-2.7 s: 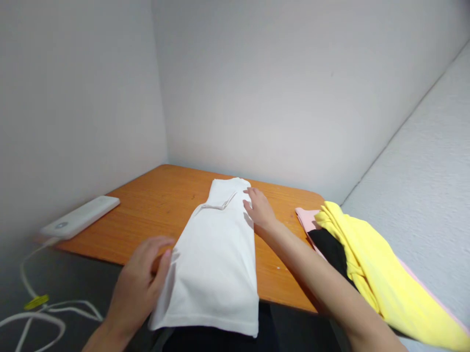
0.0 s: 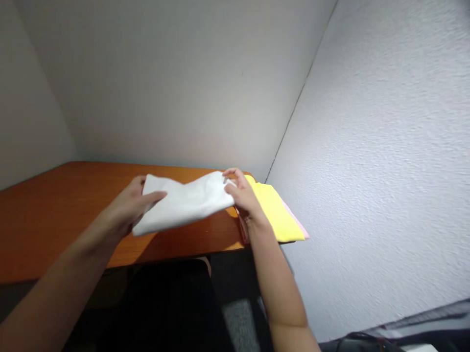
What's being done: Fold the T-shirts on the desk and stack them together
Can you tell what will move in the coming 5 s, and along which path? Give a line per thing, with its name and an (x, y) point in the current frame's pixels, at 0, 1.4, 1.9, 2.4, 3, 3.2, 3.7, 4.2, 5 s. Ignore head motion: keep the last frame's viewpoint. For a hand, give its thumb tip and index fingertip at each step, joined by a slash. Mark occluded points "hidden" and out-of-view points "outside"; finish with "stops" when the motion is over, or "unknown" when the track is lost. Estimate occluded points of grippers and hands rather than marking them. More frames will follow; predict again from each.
white T-shirt: (187, 201) (277, 232) (201, 184) (101, 119) outside stops
yellow T-shirt: (275, 212) (275, 212) (221, 190) (144, 158) (3, 177) stops
black T-shirt: (243, 214) (243, 214) (197, 193) (144, 168) (32, 179) stops
pink T-shirt: (297, 223) (297, 223) (226, 148) (155, 72) (58, 169) stops
black T-shirt with logo: hidden hidden hidden (91, 74) (29, 154) (38, 154) (110, 196) (156, 208) (165, 223)
right hand: (229, 191)/(227, 178) (293, 258)/(295, 262) unknown

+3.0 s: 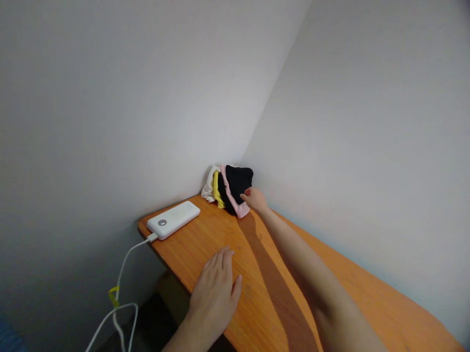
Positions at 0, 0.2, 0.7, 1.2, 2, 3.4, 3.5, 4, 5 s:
black T-shirt with logo: (239, 181) (240, 181) (286, 259) (338, 321) outside hidden hidden (313, 342) outside
left hand: (236, 277)/(233, 253) (236, 276)/(231, 254) (236, 273)/(233, 254) (242, 275)/(236, 259) outside outside/(410, 138) (434, 190)/(390, 168) (297, 266)/(287, 246) outside/(378, 324)
right hand: (242, 196)/(245, 195) (239, 198)/(241, 194) (353, 256)/(341, 249) (325, 340)/(335, 340) outside unknown

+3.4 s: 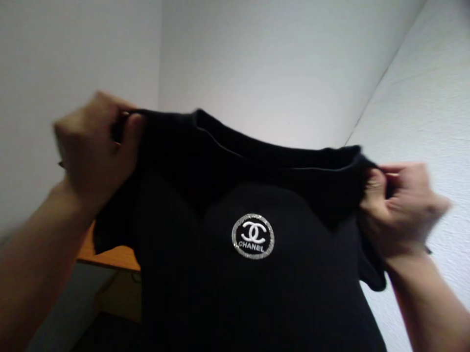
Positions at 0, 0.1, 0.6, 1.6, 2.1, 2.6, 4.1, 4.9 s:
black T-shirt with logo: (250, 269) (235, 253) (216, 251) (223, 255) (219, 252) (218, 251) (193, 250) (196, 246)
left hand: (140, 134)/(141, 118) (196, 141)/(191, 135) (202, 215)/(198, 206) (234, 231)/(235, 220) (280, 296)/(279, 295) (268, 275)/(264, 268) (190, 201)/(180, 211) (200, 208)/(206, 208)
right hand: (369, 181)/(361, 165) (302, 170)/(303, 167) (248, 225)/(254, 219) (277, 212)/(280, 213) (275, 218)/(278, 222) (265, 203)/(267, 203) (194, 206)/(204, 200) (222, 196)/(220, 193)

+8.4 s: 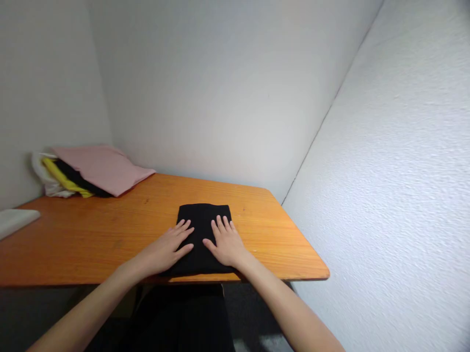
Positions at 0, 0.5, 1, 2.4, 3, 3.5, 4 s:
pink T-shirt: (105, 169) (105, 169) (105, 169) (179, 226) (217, 230) (172, 282) (181, 272)
black T-shirt with logo: (202, 238) (285, 240) (286, 249) stops
left hand: (192, 246)/(193, 229) (152, 244)/(154, 227) (114, 238)/(114, 225) (106, 237)/(111, 226) (110, 237)/(113, 226) (144, 272)/(142, 288) (173, 282)/(190, 286)
right hand: (204, 240)/(212, 221) (288, 244)/(285, 227) (257, 217)/(255, 201) (214, 213)/(211, 213) (173, 226)/(177, 226) (196, 233)/(196, 239) (160, 319)/(179, 305)

